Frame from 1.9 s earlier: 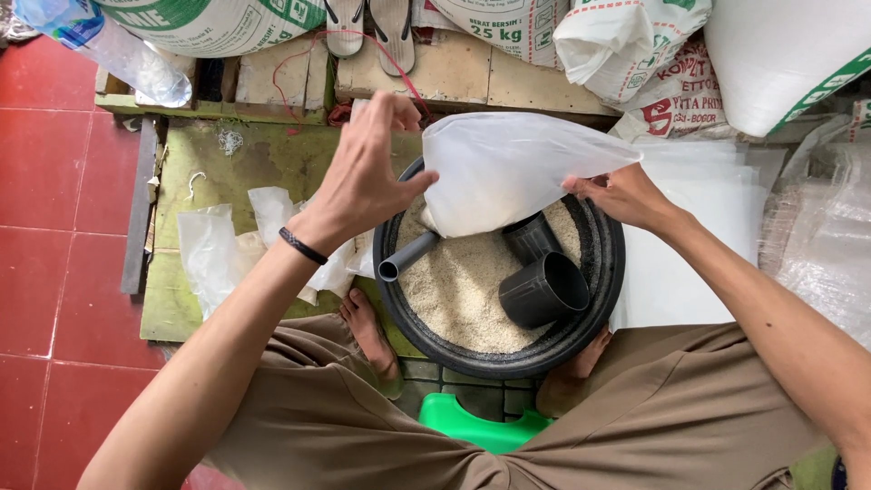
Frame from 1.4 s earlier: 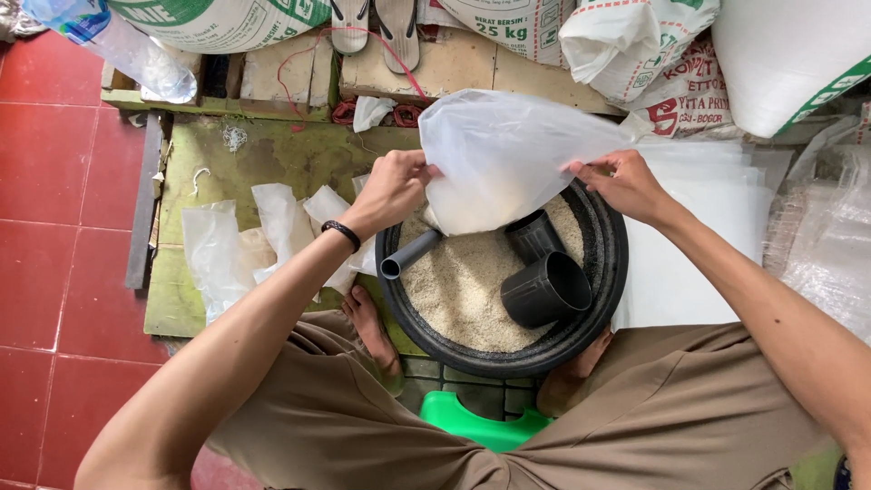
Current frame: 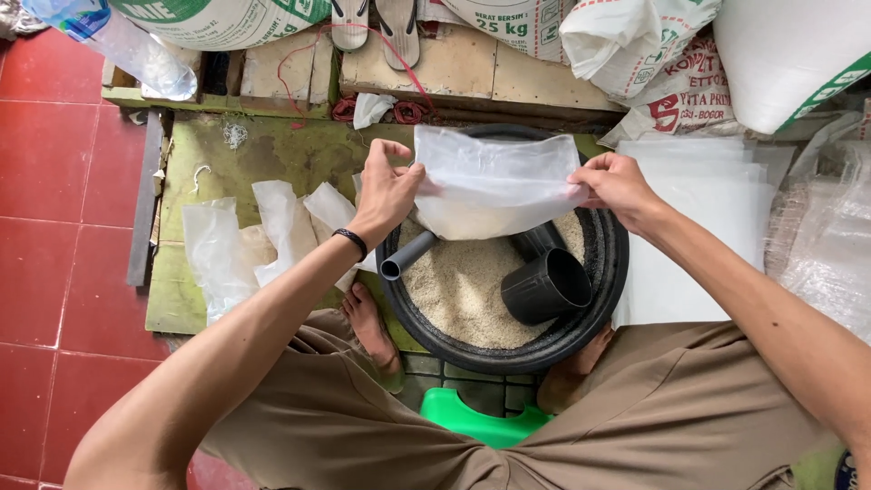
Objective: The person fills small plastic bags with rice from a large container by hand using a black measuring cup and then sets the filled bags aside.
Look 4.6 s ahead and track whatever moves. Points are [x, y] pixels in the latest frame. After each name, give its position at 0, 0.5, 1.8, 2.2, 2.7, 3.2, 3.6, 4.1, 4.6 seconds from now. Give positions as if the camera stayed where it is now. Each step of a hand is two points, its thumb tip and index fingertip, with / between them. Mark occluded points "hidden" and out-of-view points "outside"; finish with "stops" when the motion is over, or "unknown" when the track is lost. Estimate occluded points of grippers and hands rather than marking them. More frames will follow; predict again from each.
clear plastic bag of rice: [495, 191] [490, 199] [483, 221] [490, 221] [491, 227] [475, 213] [491, 216] [505, 193] [525, 181]
left hand: [419, 169]/[409, 155] [452, 229]/[455, 162] [468, 229]/[463, 226] [454, 211]/[452, 182] [453, 228]/[454, 227] [492, 236]/[506, 215] [484, 234]/[489, 235] [466, 185]/[484, 181] [476, 178]/[501, 176]
right hand: [570, 177]/[582, 174] [515, 224]/[534, 160] [521, 228]/[525, 239] [518, 223]/[526, 218] [521, 226]/[525, 233] [524, 223]/[523, 228] [536, 212]/[533, 215] [549, 166]/[543, 182] [563, 169]/[549, 174]

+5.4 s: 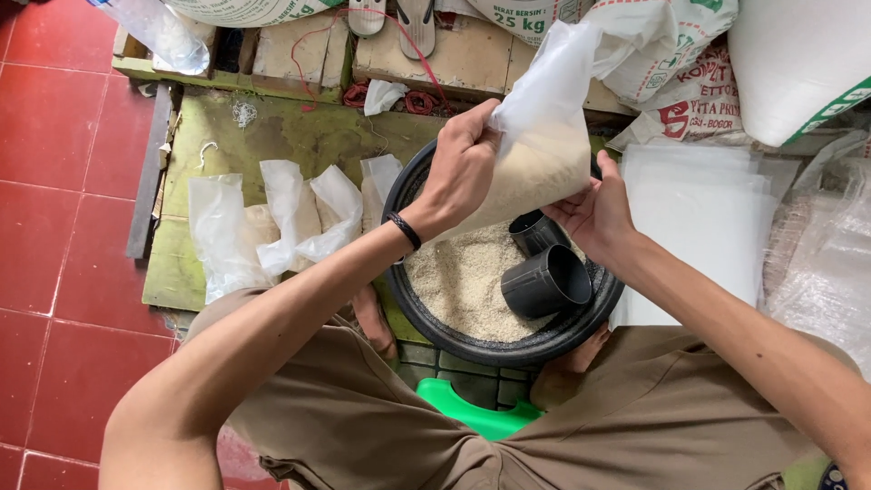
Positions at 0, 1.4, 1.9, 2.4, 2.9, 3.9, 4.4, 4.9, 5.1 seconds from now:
clear plastic bag of rice: [533, 152] [552, 164] [560, 165] [568, 157] [544, 156] [518, 155] stops
left hand: [486, 131]/[505, 145] [520, 157]/[540, 162] [521, 156]/[543, 160] [534, 143]/[563, 139] [498, 151]/[490, 145] [473, 149]/[490, 128] [470, 150]/[474, 136] [470, 145]/[486, 128] [469, 149]/[484, 131]
right hand: [603, 152]/[558, 176] [507, 254]/[499, 215] [473, 277]/[468, 271] [472, 270]/[475, 228] [494, 246]/[491, 218] [531, 189]/[516, 199] [564, 157]/[550, 179] [571, 156]/[553, 165] [571, 164]/[558, 172]

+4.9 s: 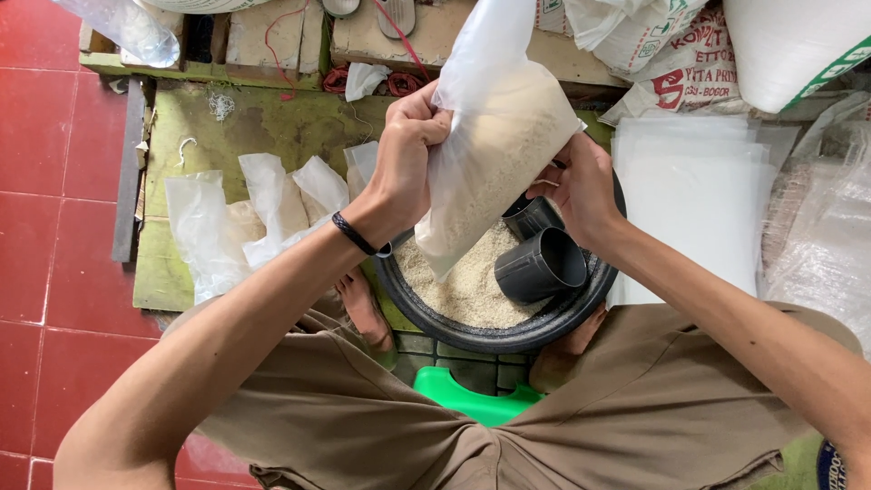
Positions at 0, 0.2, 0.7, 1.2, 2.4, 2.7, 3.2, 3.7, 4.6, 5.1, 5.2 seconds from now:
clear plastic bag of rice: [498, 140] [497, 140] [482, 136] [280, 114] [208, 411] hidden hidden hidden hidden hidden hidden
large black measuring cup: [540, 267] [540, 267] [540, 267] [540, 267] [540, 267] [540, 267] [540, 267] [540, 267] [549, 264] [481, 260] [479, 261]
left hand: [452, 130]/[468, 112] [451, 134]/[465, 115] [434, 129]/[448, 104] [225, 117]/[209, 110] [183, 427]/[190, 423] [244, 392]/[252, 385] [170, 371]/[180, 365] [106, 235]/[126, 220] [559, 271]/[506, 250] [463, 266]/[458, 236] [455, 265]/[453, 236]
right hand: [560, 136]/[541, 146] [561, 145]/[547, 153] [557, 151]/[548, 156] [581, 158]/[574, 163] unknown

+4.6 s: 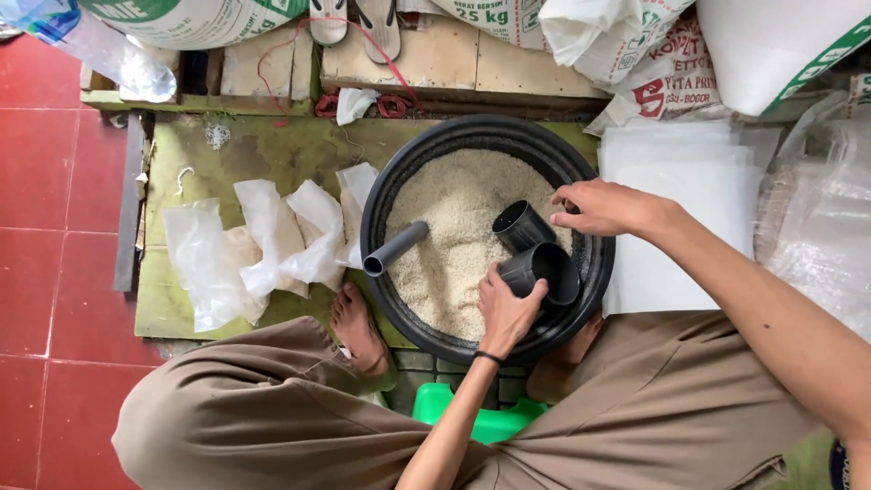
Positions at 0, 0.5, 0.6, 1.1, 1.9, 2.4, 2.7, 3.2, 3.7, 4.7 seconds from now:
large black measuring cup: [539, 275] [472, 274] [470, 275] [458, 267] stops
small black scoop cup: [523, 227] [523, 227] [523, 227] [523, 227] [523, 227] [523, 229] [524, 229] [504, 181] [459, 176] [510, 230]
left hand: [547, 282]/[495, 263] [453, 281]/[447, 252] [446, 280]/[443, 251] [432, 277]/[430, 242] [418, 261]/[414, 250] [464, 317]/[459, 318] [487, 333]/[473, 319] [495, 323]/[489, 311] [496, 327]/[484, 300] [496, 329]/[485, 311]
right hand: [548, 217]/[557, 204] [538, 215]/[544, 202] [536, 217]/[541, 204] [553, 200]/[558, 183] [541, 219]/[550, 199] [526, 234]/[549, 232] [506, 215]/[550, 221] [509, 212]/[503, 148] [475, 207]/[449, 155] [531, 256]/[502, 217]

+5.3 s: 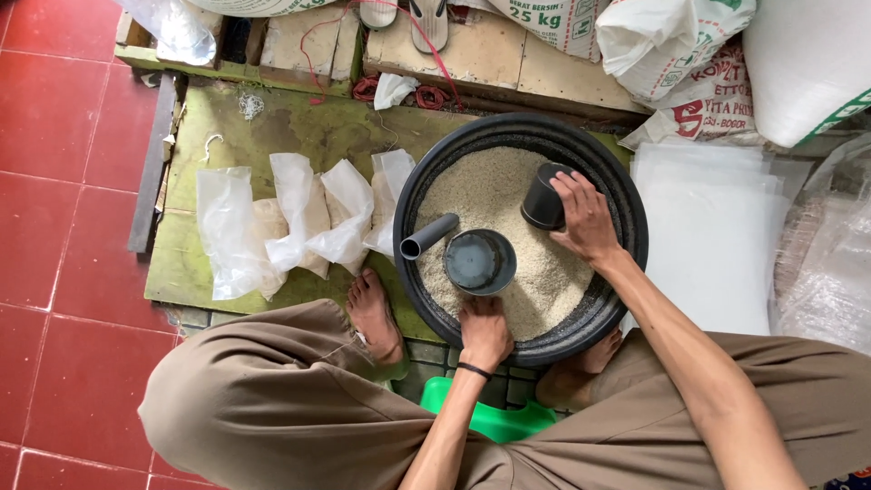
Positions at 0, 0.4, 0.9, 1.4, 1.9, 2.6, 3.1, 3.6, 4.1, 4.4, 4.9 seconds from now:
large black measuring cup: [479, 263] [479, 263] [479, 263] [484, 262] [487, 259] [517, 256] [477, 277] [476, 269] [481, 263] stops
small black scoop cup: [547, 196] [563, 206] [559, 204] [559, 206] [562, 201] [567, 206] [562, 207] [551, 216] [545, 200] [506, 166] [480, 187]
left hand: [502, 333]/[495, 308] [531, 318]/[539, 288] [516, 315]/[495, 321] [478, 278]/[436, 248] [471, 280]/[461, 231] [500, 273]/[497, 230] [454, 285]/[455, 246] [453, 264]/[445, 249] [466, 295]/[455, 297] [496, 322]/[487, 324] [495, 316]/[490, 319]
right hand: [557, 227]/[553, 179] [568, 238]/[572, 188] [562, 235]/[570, 188] [562, 238]/[571, 191] [555, 235]/[578, 180] [561, 241]/[586, 189] [556, 244]/[582, 192] [549, 250]/[565, 199] [550, 233]/[554, 179] [515, 185]/[510, 154] [507, 190]/[472, 178]

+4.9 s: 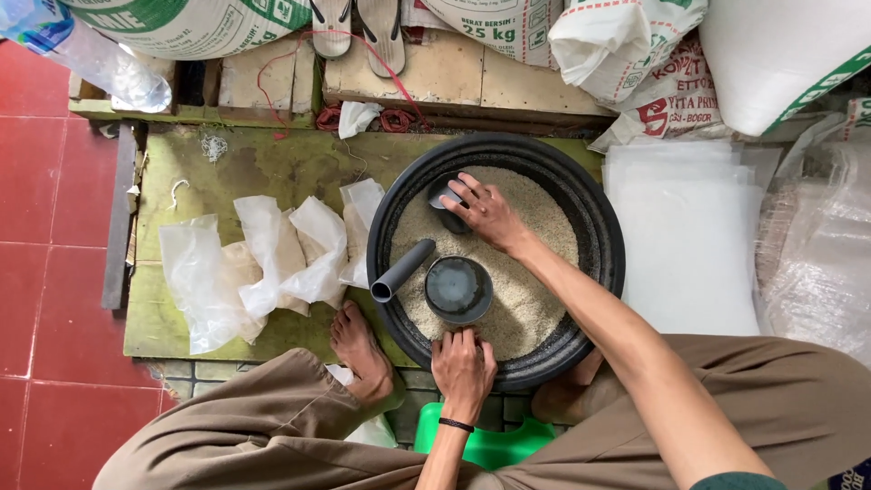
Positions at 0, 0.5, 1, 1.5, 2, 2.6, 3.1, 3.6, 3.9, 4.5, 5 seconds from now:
large black measuring cup: [459, 290] [459, 290] [459, 290] [459, 290] [459, 290] [459, 290] [459, 287] [477, 288] [502, 289] [495, 286] [495, 288]
small black scoop cup: [452, 207] [500, 231] [508, 203] [518, 227] [516, 255] [522, 259] [561, 233] [573, 249] [553, 241] [527, 249] [521, 250]
left hand: [479, 340]/[474, 344] [479, 340]/[474, 344] [481, 342]/[476, 341] [492, 344]/[483, 352] [507, 344]/[497, 341] [493, 326]/[494, 336] [452, 312]/[421, 295] [468, 316]/[438, 282] [488, 317]/[462, 282] [463, 294]/[456, 277] [471, 299]/[459, 277]
right hand: [480, 207]/[443, 199] [520, 254]/[489, 214] [535, 230]/[506, 189] [533, 259]/[525, 204] [522, 291]/[515, 232] [528, 293]/[524, 236] [550, 272]/[579, 216] [572, 269]/[595, 221] [548, 264]/[572, 211] [524, 280]/[545, 215] [525, 282]/[537, 216]

